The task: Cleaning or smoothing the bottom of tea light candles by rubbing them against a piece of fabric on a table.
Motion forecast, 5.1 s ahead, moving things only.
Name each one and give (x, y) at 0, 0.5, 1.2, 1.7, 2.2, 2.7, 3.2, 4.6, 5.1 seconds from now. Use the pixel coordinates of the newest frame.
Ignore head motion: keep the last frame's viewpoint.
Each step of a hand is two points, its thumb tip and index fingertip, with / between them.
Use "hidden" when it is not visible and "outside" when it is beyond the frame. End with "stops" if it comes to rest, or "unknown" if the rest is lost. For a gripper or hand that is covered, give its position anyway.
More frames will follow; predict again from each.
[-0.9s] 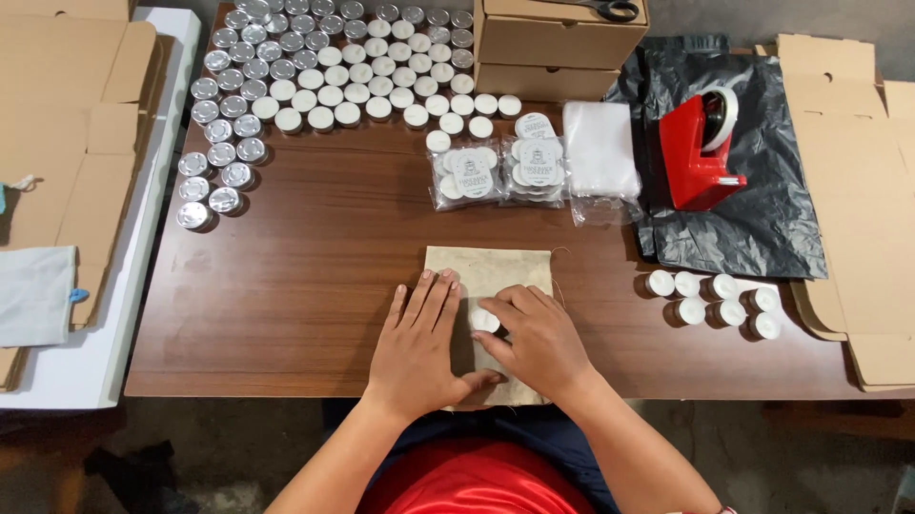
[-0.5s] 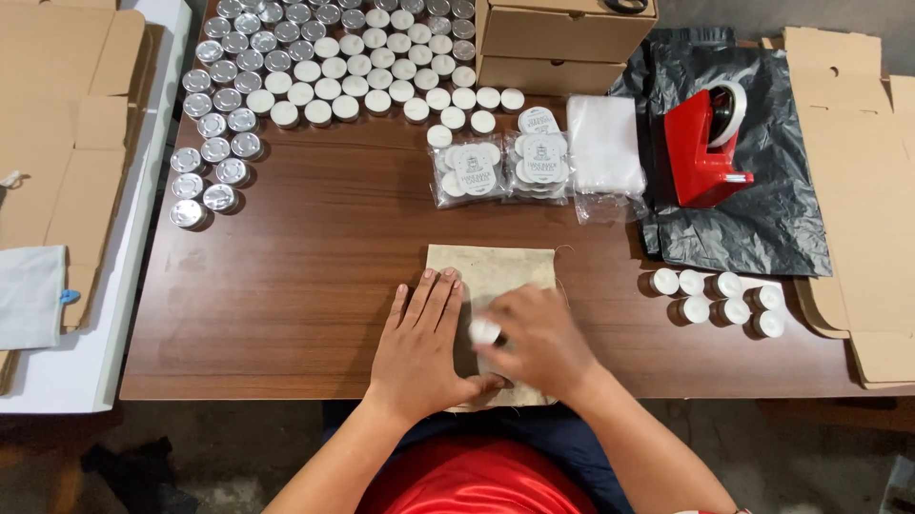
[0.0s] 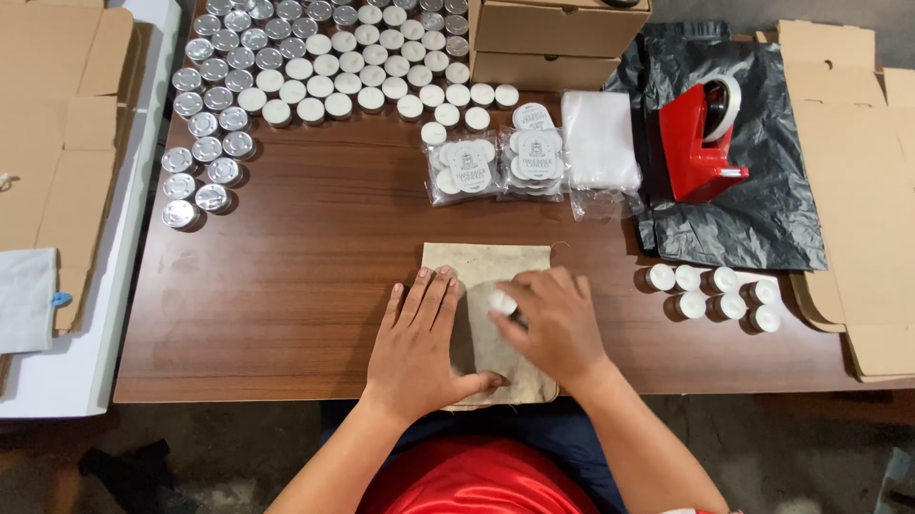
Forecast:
white tea light candle in metal cup: (502, 303) (491, 321) (485, 315) (483, 321) (486, 315) stops
right hand: (499, 316)/(500, 287) (483, 334)/(484, 306) (487, 331)/(488, 300) (480, 331)/(484, 307) (479, 322)/(485, 302) stops

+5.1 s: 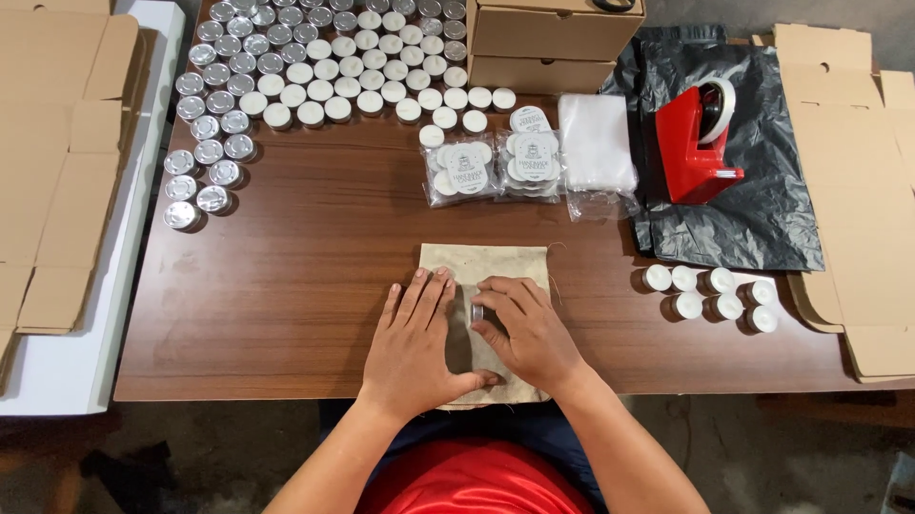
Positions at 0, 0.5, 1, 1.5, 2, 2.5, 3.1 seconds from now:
white tea light candle in metal cup: (478, 313) (477, 319) (475, 324) (474, 317) (488, 328) (650, 309) (659, 305)
right hand: (473, 322)/(474, 300) (472, 330)/(475, 296) (468, 336)/(471, 293) (472, 330)/(476, 284) (480, 342)/(476, 314) (646, 319)/(646, 302) (575, 333)/(586, 310)

